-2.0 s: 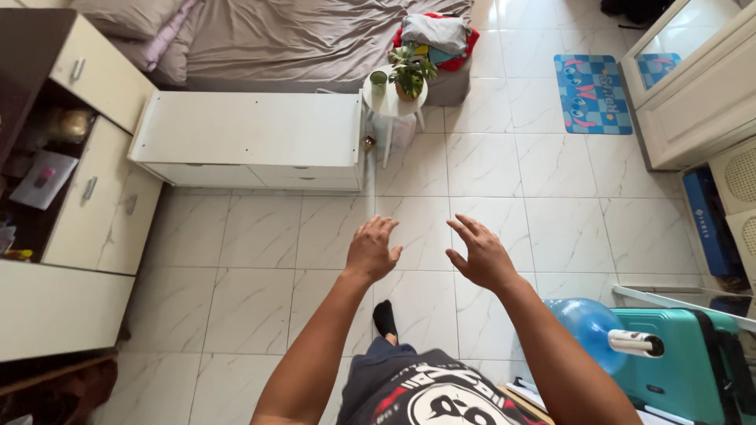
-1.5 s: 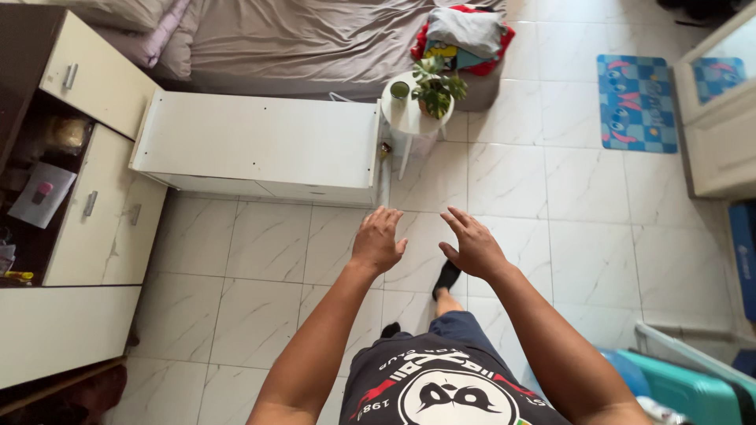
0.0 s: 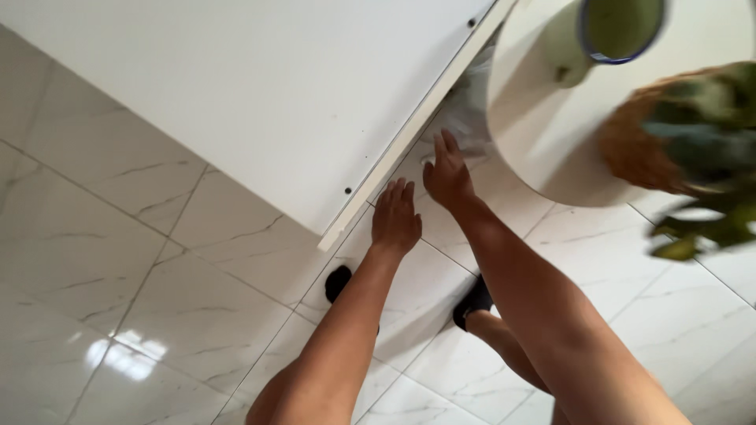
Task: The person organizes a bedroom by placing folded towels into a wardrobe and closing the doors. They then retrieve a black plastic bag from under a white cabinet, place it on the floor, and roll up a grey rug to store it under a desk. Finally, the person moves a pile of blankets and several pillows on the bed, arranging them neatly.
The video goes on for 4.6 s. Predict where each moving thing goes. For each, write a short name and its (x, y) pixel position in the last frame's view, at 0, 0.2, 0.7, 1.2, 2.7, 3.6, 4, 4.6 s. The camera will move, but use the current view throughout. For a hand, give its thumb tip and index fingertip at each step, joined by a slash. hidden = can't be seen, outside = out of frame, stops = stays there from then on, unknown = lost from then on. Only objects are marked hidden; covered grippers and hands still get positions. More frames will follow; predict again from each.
brown and yellow snack packet: hidden hidden hidden (434, 164) hidden hidden outside outside
left hand: (417, 216)/(408, 182) (414, 217)/(404, 187) (409, 214)/(391, 188) (415, 224)/(403, 188) unknown
right hand: (429, 166)/(438, 135) (413, 155)/(416, 129) (406, 158)/(402, 144) (440, 211)/(422, 195) unknown

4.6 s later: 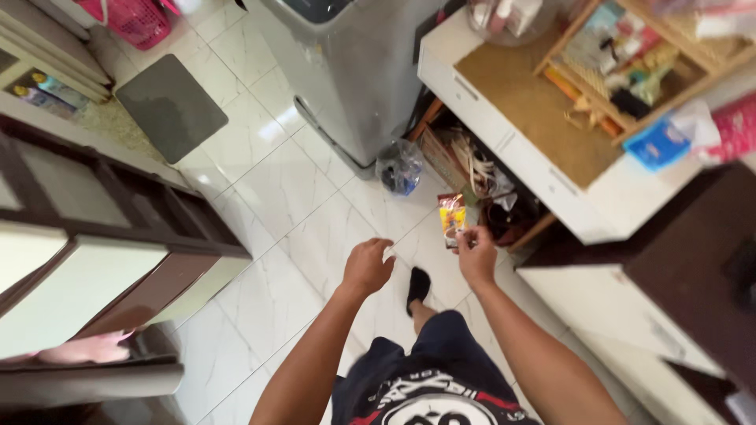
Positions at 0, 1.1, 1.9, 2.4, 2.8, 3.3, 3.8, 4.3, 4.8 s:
brown and yellow snack packet: (452, 220) (410, 135) hidden hidden hidden hidden hidden hidden hidden
left hand: (392, 257)/(390, 242) (390, 182)/(391, 172) (421, 200)/(429, 188) (463, 191)/(481, 182) (483, 263)/(508, 262) outside outside outside outside
right hand: (456, 233)/(462, 231) (417, 149)/(414, 139) (429, 207)/(438, 194) (467, 207)/(500, 201) (483, 298)/(518, 313) outside outside outside outside

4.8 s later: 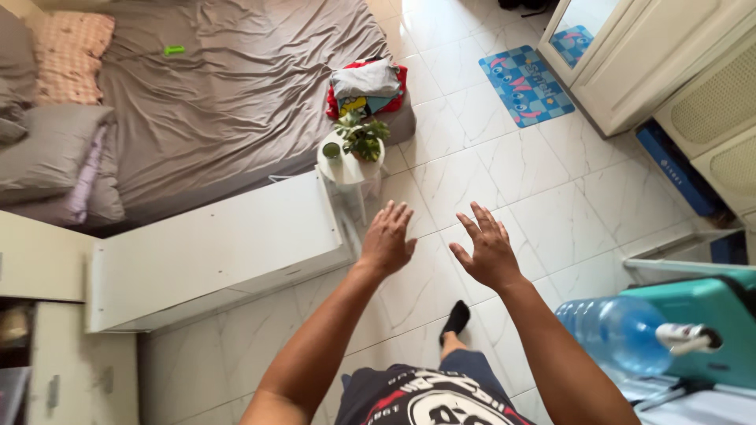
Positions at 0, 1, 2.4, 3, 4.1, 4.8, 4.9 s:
pile of folded grey and red blankets: (366, 87) (366, 87) (366, 87) (366, 87) (376, 93) (321, 52) (311, 61)
left hand: (413, 240)/(408, 209) (450, 76)/(443, 54) (402, 46)/(385, 51) (397, 82)/(386, 94) (380, 86)/(376, 102) (322, 14)/(316, 47) (314, 20)/(309, 52)
right hand: (451, 246)/(460, 214) (475, 69)/(477, 46) (404, 16)/(386, 13) (387, 62)/(372, 61) (380, 72)/(375, 78) (319, 4)/(308, 14) (308, 7)/(297, 17)

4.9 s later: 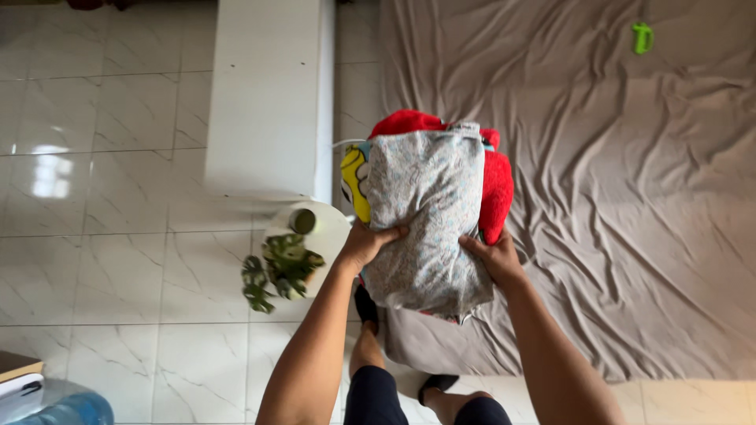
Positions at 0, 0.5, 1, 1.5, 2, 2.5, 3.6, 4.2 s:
pile of folded grey and red blankets: (425, 213) (343, 129) (306, 135) stops
left hand: (406, 232)/(387, 205) (295, 118)/(290, 106) (303, 138)/(286, 128) (361, 113)/(349, 91) (414, 62)/(401, 31) (467, 5)/outside outside outside
right hand: (462, 239)/(470, 217) (360, 115)/(370, 87) (351, 131)/(367, 115) (398, 116)/(407, 88) (488, 74)/(501, 45) (527, 1)/outside outside outside

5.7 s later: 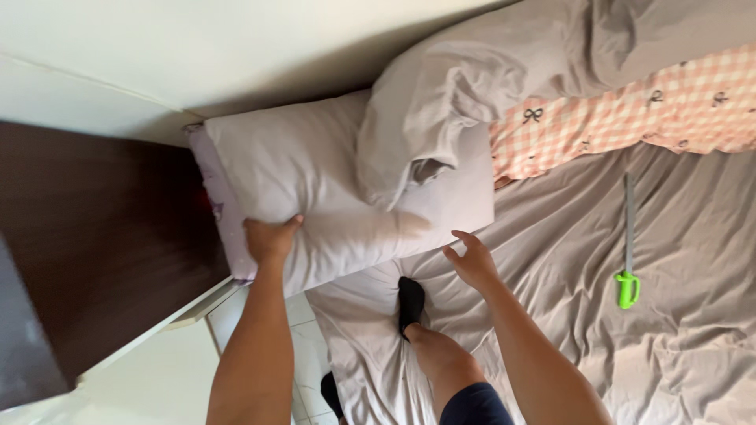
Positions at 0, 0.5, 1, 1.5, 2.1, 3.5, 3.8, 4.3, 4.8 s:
plain grey pillow: (343, 189) (394, 171) (331, 179) (283, 282) (263, 372) (224, 404) stops
purple cartoon-print pillow: (220, 203) (220, 203) (220, 203) (220, 203) (220, 203) (220, 203) (220, 203) (220, 203) (366, 203)
long grey bolster pillow: (555, 65) (555, 65) (555, 65) (555, 65) (555, 65) (555, 65) (555, 65) (555, 65) (537, 131)
left hand: (302, 217)/(255, 219) (380, 225)/(363, 201) outside outside outside outside (221, 375)/(204, 347) (301, 284)/(287, 274) (325, 256)/(279, 252)
right hand: (445, 248)/(455, 231) (449, 233)/(456, 226) (462, 247)/(434, 237) (378, 346)/(368, 316) outside (315, 341)/(329, 302) (375, 273)/(386, 242) (418, 206)/(420, 200) (455, 213)/(436, 217)

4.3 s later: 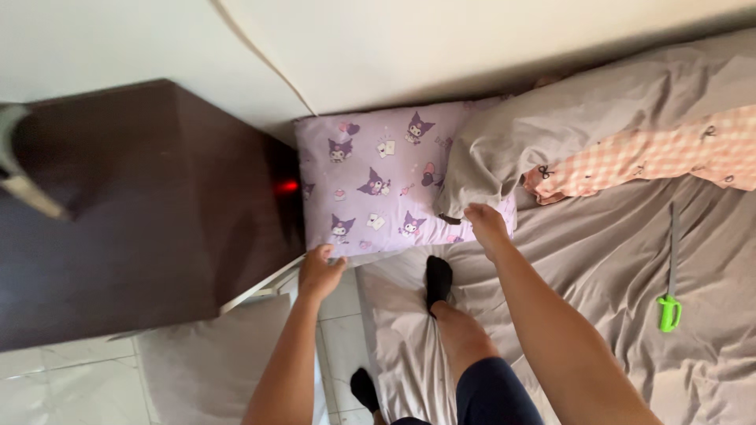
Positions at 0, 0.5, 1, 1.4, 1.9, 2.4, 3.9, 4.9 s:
purple cartoon-print pillow: (396, 179) (416, 196) (419, 196) (390, 171) (261, 314) outside (200, 388) (200, 388)
long grey bolster pillow: (608, 112) (577, 169) (592, 168) (642, 141) stops
left hand: (343, 260)/(331, 249) (363, 244)/(321, 231) (367, 239)/(353, 230) (376, 225)/(370, 206) outside outside outside/(209, 406) (423, 274)/(411, 258)
right hand: (466, 214)/(468, 210) (495, 232)/(474, 233) (576, 238)/(568, 228) (571, 253)/(559, 255) (547, 316)/(511, 246) (325, 377)/(312, 335) (358, 325)/(367, 299) (554, 258)/(553, 248)

